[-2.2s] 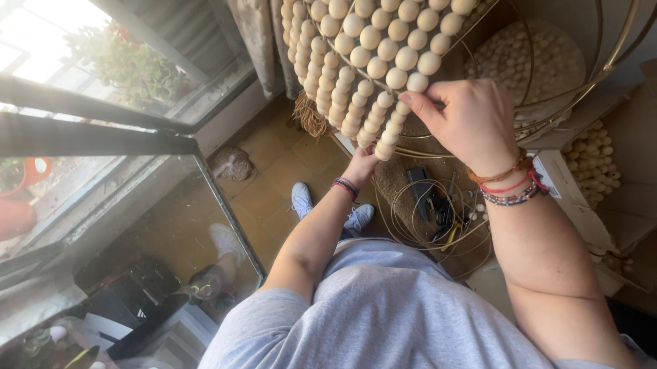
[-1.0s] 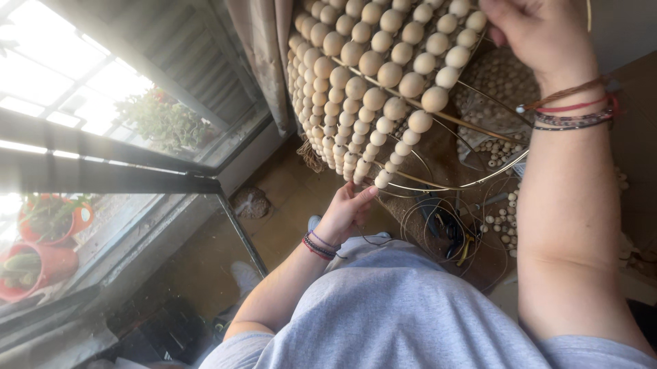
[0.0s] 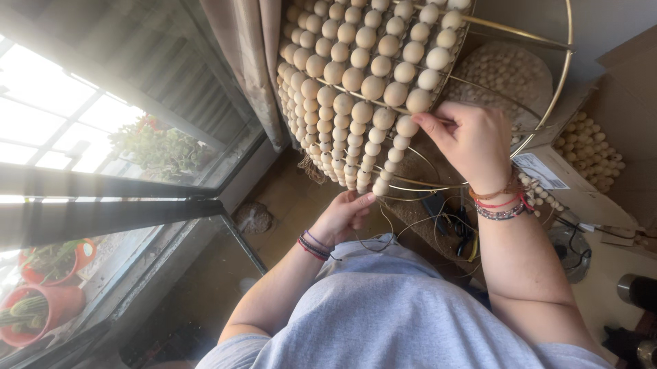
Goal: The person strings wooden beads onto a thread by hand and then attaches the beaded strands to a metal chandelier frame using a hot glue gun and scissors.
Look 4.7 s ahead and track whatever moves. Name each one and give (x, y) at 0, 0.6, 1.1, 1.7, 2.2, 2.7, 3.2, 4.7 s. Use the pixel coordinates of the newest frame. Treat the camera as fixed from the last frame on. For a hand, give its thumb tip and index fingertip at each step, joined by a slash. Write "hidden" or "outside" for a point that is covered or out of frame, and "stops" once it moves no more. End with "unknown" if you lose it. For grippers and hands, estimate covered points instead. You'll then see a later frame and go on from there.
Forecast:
beaded gold wire chandelier frame: (411, 82) (412, 90) (411, 88) (405, 99) (408, 99) (405, 102) (402, 101) (405, 75)
length of jute twine: (388, 231) (391, 235) (386, 236) (391, 243) (395, 237) (402, 237) (404, 237) (394, 209)
left hand: (379, 190)/(372, 196) (382, 190)/(377, 193) (378, 187)/(371, 196) (376, 194)/(376, 203) (380, 187)/(383, 202) (382, 183)/(380, 191) (382, 182)/(377, 196) (360, 147)/(368, 154)
right hand: (417, 113)/(440, 134) (420, 152)/(431, 148) (383, 170)/(401, 169) (380, 169)/(400, 174) (386, 171)/(401, 170) (393, 170)/(405, 160) (392, 170)/(403, 161) (456, 14)/outside

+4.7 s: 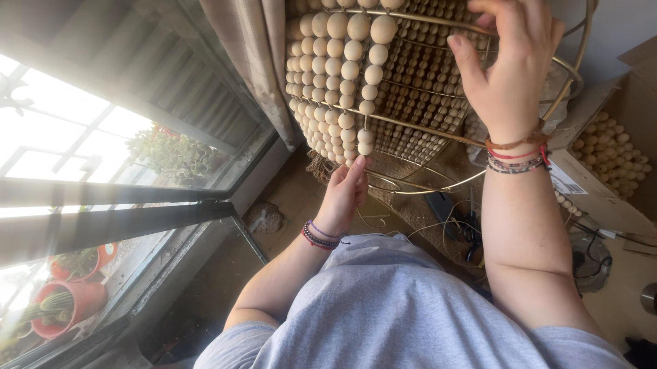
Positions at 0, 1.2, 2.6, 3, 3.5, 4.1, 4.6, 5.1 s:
beaded gold wire chandelier frame: (411, 82) (381, 106) (368, 94) stops
length of jute twine: (395, 220) (514, 224) (567, 249) (583, 255) (603, 257) (603, 261) (602, 250) (588, 271)
left hand: (361, 158)/(371, 164) (371, 184)/(376, 166) (465, 237)/(458, 238) (488, 238)/(476, 238) (532, 265)/(534, 238) (557, 260)/(556, 259) (495, 232)/(484, 230) (493, 244)/(514, 224)
right hand: (452, 32)/(471, 14) (590, 238)/(596, 235) outside outside outside (653, 280)/(651, 273) outside outside

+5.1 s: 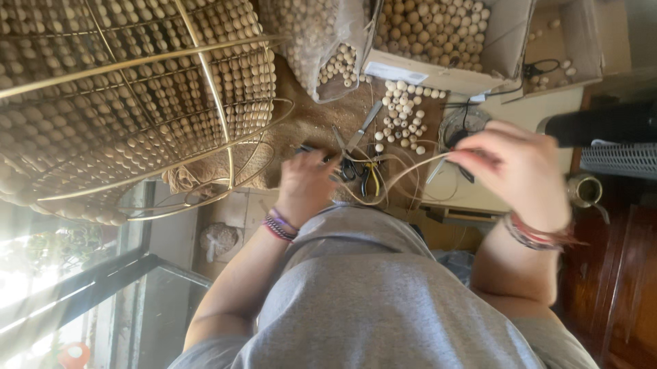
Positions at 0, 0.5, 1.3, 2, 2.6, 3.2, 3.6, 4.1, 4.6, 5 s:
length of jute twine: (400, 174) (394, 156) (391, 158) (406, 161) (400, 147) (389, 177) (373, 177) (391, 166) (403, 148) (382, 134)
left hand: (337, 184)/(341, 157) (365, 162)/(369, 152) (346, 157)/(363, 147) (392, 166)/(396, 160) (326, 142)/(313, 149) (399, 201)/(408, 149) (390, 204)/(405, 150) (382, 197)/(400, 159) (396, 152)/(393, 151) (384, 133)/(383, 117)
right hand: (452, 155)/(457, 154) (420, 165)/(424, 156) (419, 171)/(423, 165) (424, 164)/(426, 168) (463, 164)/(470, 163) (396, 178)/(400, 174) (390, 177)/(392, 177) (390, 173)/(394, 174) (415, 141)/(417, 144) (388, 125)/(388, 125)

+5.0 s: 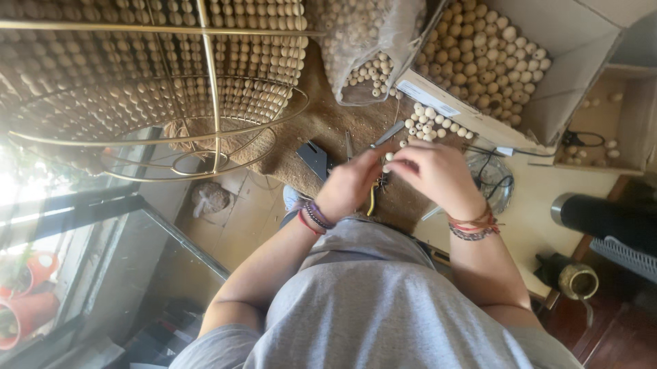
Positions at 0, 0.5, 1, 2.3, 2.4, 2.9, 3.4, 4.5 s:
length of jute twine: (383, 167) (369, 133) hidden hidden hidden (371, 144) (366, 141) (363, 146)
left hand: (386, 167)/(391, 150) (373, 130)/(372, 127) (358, 83)/(355, 59) (393, 122)/(403, 124) (396, 150)/(403, 155) (365, 151)/(372, 156) (362, 154)/(368, 160) (362, 146)/(366, 153)
right hand: (392, 162)/(393, 161) (378, 120)/(377, 112) (366, 76)/(361, 61) (414, 133)/(419, 119) (415, 138)/(411, 130) (385, 131)/(387, 116) (375, 116)/(373, 118) (420, 153)/(418, 146)

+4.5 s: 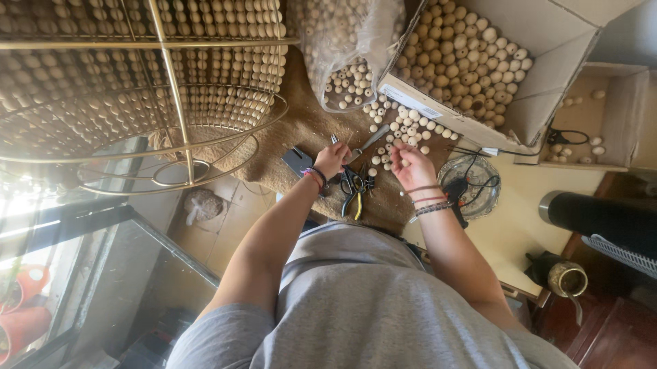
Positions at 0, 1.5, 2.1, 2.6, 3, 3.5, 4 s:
length of jute twine: (347, 146) (413, 175) (409, 178) (422, 176) (424, 185) (420, 186) (413, 185)
small wooden bead: (400, 159) (431, 173) (412, 179) hidden hidden hidden hidden
small wooden bead: hidden hidden hidden hidden (458, 175) (438, 181) (415, 187)
left hand: (346, 146)/(350, 152) (404, 180)/(407, 183) (406, 176)/(405, 181) (406, 174)/(413, 191) (415, 184)/(417, 194) (411, 184)/(409, 193) (409, 173)/(418, 183)
right hand: (401, 151)/(400, 144) (442, 168)/(419, 170) (408, 184)/(408, 172) (451, 177)/(438, 159) (473, 165)/(450, 165) (451, 178)/(431, 173) (399, 193)/(406, 178)

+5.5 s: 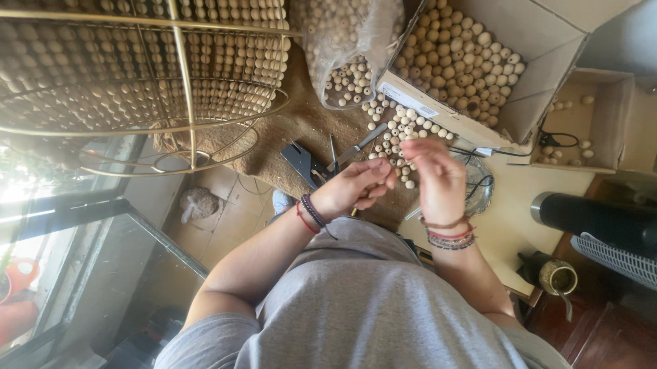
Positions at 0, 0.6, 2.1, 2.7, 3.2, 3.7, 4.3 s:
length of jute twine: (398, 167) (329, 180) (222, 199) (200, 234) (186, 222) (167, 256) (217, 292)
left hand: (388, 164)/(392, 182) (316, 182)/(322, 199) (210, 223)/(217, 238) (186, 237)/(189, 254) (145, 222)/(155, 230) (154, 251)/(164, 247) (195, 286)/(203, 285)
right hand: (416, 153)/(407, 147) (347, 179)/(342, 174) (274, 198)/(266, 172) (209, 237)/(215, 228) (218, 228)/(229, 221) (282, 243)/(280, 207) (251, 293)/(248, 236)

